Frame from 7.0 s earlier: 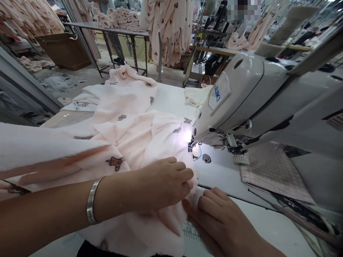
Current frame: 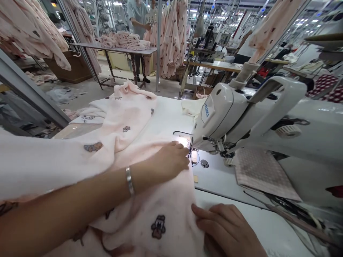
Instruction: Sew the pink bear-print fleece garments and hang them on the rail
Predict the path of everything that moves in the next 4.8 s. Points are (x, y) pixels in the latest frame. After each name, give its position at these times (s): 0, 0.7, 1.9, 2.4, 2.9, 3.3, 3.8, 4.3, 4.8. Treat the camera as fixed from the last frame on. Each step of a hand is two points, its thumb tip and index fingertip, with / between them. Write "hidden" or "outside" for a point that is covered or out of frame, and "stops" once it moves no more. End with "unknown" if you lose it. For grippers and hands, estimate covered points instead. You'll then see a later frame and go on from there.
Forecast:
pink bear-print fleece garment: (139, 157) (134, 161) (129, 202) outside (116, 201) (124, 149) (124, 150) (125, 153) (127, 153)
left hand: (191, 173)/(183, 173) (189, 224)/(188, 204) (174, 167)/(174, 168) unknown
right hand: (208, 226)/(201, 225) (203, 224)/(193, 214) unknown

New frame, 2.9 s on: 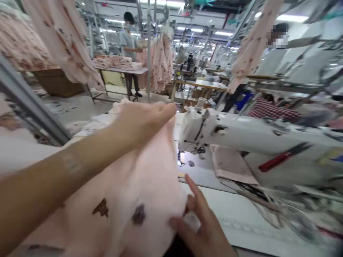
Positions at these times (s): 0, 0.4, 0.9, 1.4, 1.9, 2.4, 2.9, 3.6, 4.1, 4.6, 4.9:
pink bear-print fleece garment: (129, 186) (127, 154) (127, 155) (127, 158) (129, 157) (129, 152) (129, 163) (132, 154) (136, 145) (125, 172) (122, 154)
left hand: (156, 118)/(159, 119) (164, 169)/(165, 169) (165, 169)/(164, 170) (164, 165)/(165, 167) (165, 163)/(165, 166) (170, 166)/(166, 168) (172, 180)/(176, 171) (176, 168)/(177, 169) (177, 150)/(174, 152) (172, 186)/(178, 174) (139, 179)/(144, 160)
right hand: (176, 220)/(185, 183) (179, 209)/(172, 201) (172, 209)/(168, 203) (172, 214)/(159, 205) (169, 200)/(164, 205) (174, 209)/(166, 207) (179, 200)/(172, 196) (185, 188)/(175, 183) (182, 169)/(177, 163) (123, 186)/(119, 163) (149, 159)/(146, 147)

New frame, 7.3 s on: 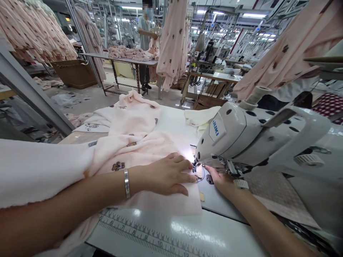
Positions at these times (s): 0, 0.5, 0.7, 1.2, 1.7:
pink bear-print fleece garment: (131, 153) (126, 148) (127, 182) (134, 173) (137, 170)
left hand: (190, 195)/(196, 180) (173, 188)/(178, 173) (180, 232)/(188, 213) (193, 196)/(192, 186) (197, 193)/(193, 180)
right hand: (208, 168)/(210, 164) (211, 175)/(213, 175) (206, 181)/(210, 183) (219, 177)/(214, 179) (202, 203)/(200, 177)

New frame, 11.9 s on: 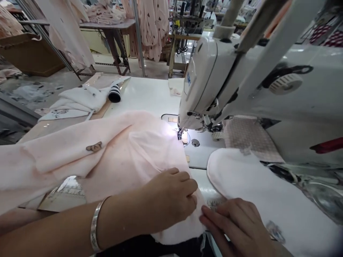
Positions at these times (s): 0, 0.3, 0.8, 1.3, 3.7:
pink bear-print fleece garment: (121, 153) (121, 156) (119, 154) (122, 141) (122, 141)
left hand: (190, 205)/(192, 203) (194, 206)/(195, 202) (179, 175)/(173, 174) (171, 156)/(171, 145) (171, 152)/(174, 136)
right hand: (210, 216)/(205, 212) (210, 218)/(204, 215) (210, 216)/(200, 207) (196, 194)/(186, 188) (195, 187)/(187, 182)

